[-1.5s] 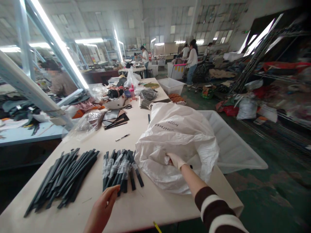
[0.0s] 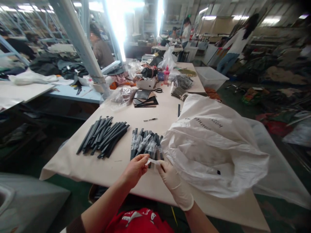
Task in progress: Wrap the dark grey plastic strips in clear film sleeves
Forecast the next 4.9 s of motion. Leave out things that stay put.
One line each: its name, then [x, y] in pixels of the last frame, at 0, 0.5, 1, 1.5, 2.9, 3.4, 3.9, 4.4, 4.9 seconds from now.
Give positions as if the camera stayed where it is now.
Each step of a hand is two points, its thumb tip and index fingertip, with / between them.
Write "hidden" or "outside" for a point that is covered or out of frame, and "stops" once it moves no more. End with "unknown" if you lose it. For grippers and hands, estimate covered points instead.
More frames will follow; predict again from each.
dark grey plastic strip: hidden hidden hidden [111, 141] [147, 152] [129, 145] stops
clear film sleeve: [152, 162] [141, 152] [141, 145] [146, 146] [152, 148] [130, 144] stops
clear film sleeves: hidden hidden hidden hidden hidden hidden hidden [207, 159] [222, 163]
left hand: [148, 155]/[148, 156] [135, 150]/[132, 154] [129, 144]/[132, 142] [117, 134]/[116, 134] [135, 161]/[131, 170] [124, 148]/[125, 155] unknown
right hand: [156, 167]/[156, 163] [152, 147]/[154, 152] [128, 148]/[130, 154] [146, 136]/[147, 142] [144, 150]/[136, 150] [147, 150]/[144, 148] [212, 165]/[207, 164] [207, 149]/[207, 149] [223, 164]/[219, 166]

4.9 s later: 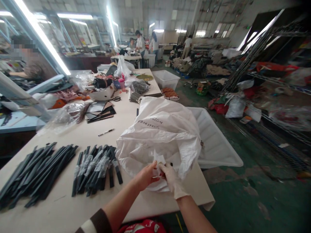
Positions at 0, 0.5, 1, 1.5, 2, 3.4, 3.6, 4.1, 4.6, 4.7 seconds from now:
dark grey plastic strip: hidden hidden hidden hidden hidden hidden [51, 174] [43, 193] [42, 207] [44, 205]
dark grey plastic strip: hidden hidden hidden hidden hidden hidden [41, 175] [11, 200] [5, 217] [10, 213]
clear film sleeve: hidden hidden hidden hidden hidden hidden hidden [69, 171] [73, 181] [74, 179]
clear film sleeves: [158, 163] [151, 165] [144, 169] [86, 177] [21, 211] [65, 172] [70, 174] [53, 187] [59, 198] [59, 199]
left hand: [156, 162]/[160, 168] [147, 159]/[146, 162] [142, 166]/[141, 165] [90, 171]/[92, 173] [4, 206]/[16, 207] [45, 173]/[52, 172] [44, 175]/[48, 174] outside/[6, 221] outside outside
right hand: [159, 163]/[159, 166] [159, 169]/[160, 170] [151, 195]/[144, 183] [124, 175]/[115, 176] outside [63, 169]/[70, 175] [69, 167]/[75, 172] [52, 168]/[62, 173] [59, 178]/[66, 183] [59, 180]/[67, 183]

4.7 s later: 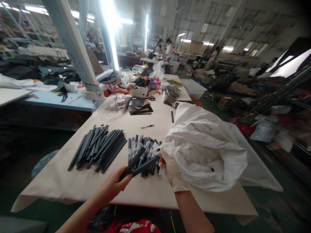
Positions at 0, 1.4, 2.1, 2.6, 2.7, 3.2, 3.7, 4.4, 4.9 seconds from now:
dark grey plastic strip: [144, 167] [145, 153] [137, 151] hidden hidden hidden hidden hidden hidden
dark grey plastic strip: [132, 165] [134, 162] [126, 160] [137, 161] [135, 161] [130, 171] [137, 169] [144, 173] [146, 172]
clear film sleeve: [161, 154] [149, 149] [138, 148] hidden hidden hidden hidden hidden hidden
clear film sleeve: hidden hidden hidden hidden hidden [147, 157] [154, 159] [159, 158] [157, 159]
clear film sleeves: [163, 165] [153, 156] [150, 152] [150, 152] [150, 153] [150, 164] [156, 176] [161, 169] [158, 167]
left hand: [129, 176]/[129, 178] [138, 161]/[135, 169] [132, 148]/[132, 152] [146, 158]/[145, 160] [145, 158]/[144, 159] [143, 167]/[142, 165] [147, 169]/[148, 170] [143, 177]/[145, 186] [146, 172]/[145, 185]
right hand: [162, 151]/[162, 155] [149, 152]/[148, 158] [150, 146]/[147, 146] [146, 148]/[143, 147] [145, 152]/[141, 151] [146, 163]/[143, 162] [152, 164]/[146, 173] [157, 156]/[157, 162] [150, 160]/[147, 166]

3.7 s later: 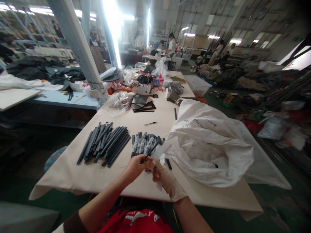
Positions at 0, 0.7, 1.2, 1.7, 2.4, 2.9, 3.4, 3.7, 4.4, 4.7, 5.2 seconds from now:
dark grey plastic strip: [142, 162] [149, 166] [151, 164] [148, 150] [147, 144] [147, 144] hidden hidden hidden hidden hidden
dark grey plastic strip: hidden hidden hidden hidden hidden hidden hidden [122, 145] [140, 158] [146, 155] [147, 148]
clear film sleeve: [158, 152] [163, 151] [161, 152] [152, 146] [147, 141] [147, 141] hidden hidden hidden hidden hidden
clear film sleeves: [160, 168] [165, 162] [163, 160] [153, 157] [157, 146] [158, 149] [156, 145] [154, 144] [158, 144] [155, 147] [150, 145]
left hand: [152, 162]/[153, 163] [148, 169]/[149, 178] [151, 165]/[150, 176] [141, 158]/[142, 156] [144, 149]/[145, 156] [155, 152]/[155, 157] [132, 149]/[133, 148] [120, 147]/[122, 148] [134, 164]/[135, 166] [140, 161]/[141, 159] [139, 157]/[138, 164]
right hand: [157, 157]/[151, 166] [161, 149]/[161, 156] [154, 153]/[152, 159] [147, 154]/[148, 163] [151, 144]/[147, 149] [160, 138]/[154, 138] [152, 145]/[154, 148] [151, 143]/[151, 147] [151, 145]/[153, 151] [145, 152]/[145, 160] [147, 146]/[140, 149]

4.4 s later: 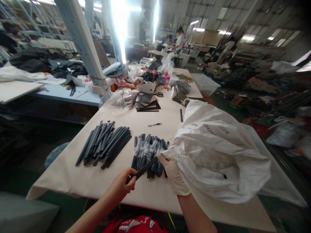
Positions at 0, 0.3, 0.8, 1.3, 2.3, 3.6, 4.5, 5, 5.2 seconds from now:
dark grey plastic strip: [143, 170] [151, 166] [153, 159] [145, 157] hidden hidden hidden hidden hidden
clear film sleeves: [164, 154] [161, 157] [156, 155] [147, 151] hidden hidden hidden hidden hidden
bunch of clear film sleeves: hidden hidden hidden hidden [207, 161] [234, 158] [187, 158] [159, 157] [152, 154]
left hand: [137, 178]/[137, 179] [144, 174]/[144, 170] [142, 170]/[141, 178] [139, 158]/[141, 155] [211, 157]/[208, 149] [249, 145]/[235, 150] [195, 144]/[185, 149] [154, 145]/[147, 150] [154, 149]/[150, 154]
right hand: [157, 155]/[159, 162] [150, 164]/[150, 172] [153, 158]/[144, 159] [161, 159]/[153, 159] [209, 166]/[206, 163] [235, 170]/[228, 156] [186, 169]/[180, 169] [176, 156]/[177, 162] [162, 155]/[158, 158]

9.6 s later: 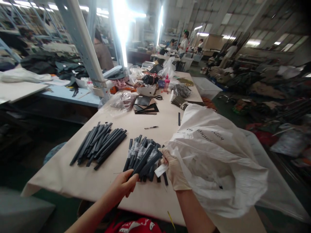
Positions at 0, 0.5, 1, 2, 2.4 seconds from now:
small bunch of dark grey plastic strips: [143, 165] [146, 168] [145, 172] [140, 178] [139, 175]
bunch of clear film sleeves: hidden hidden [168, 164] [164, 173] [164, 174]
left hand: [139, 175]/[136, 182] [139, 175]/[137, 182] [136, 181]/[134, 188] [131, 188]/[128, 195] [129, 185]/[126, 192]

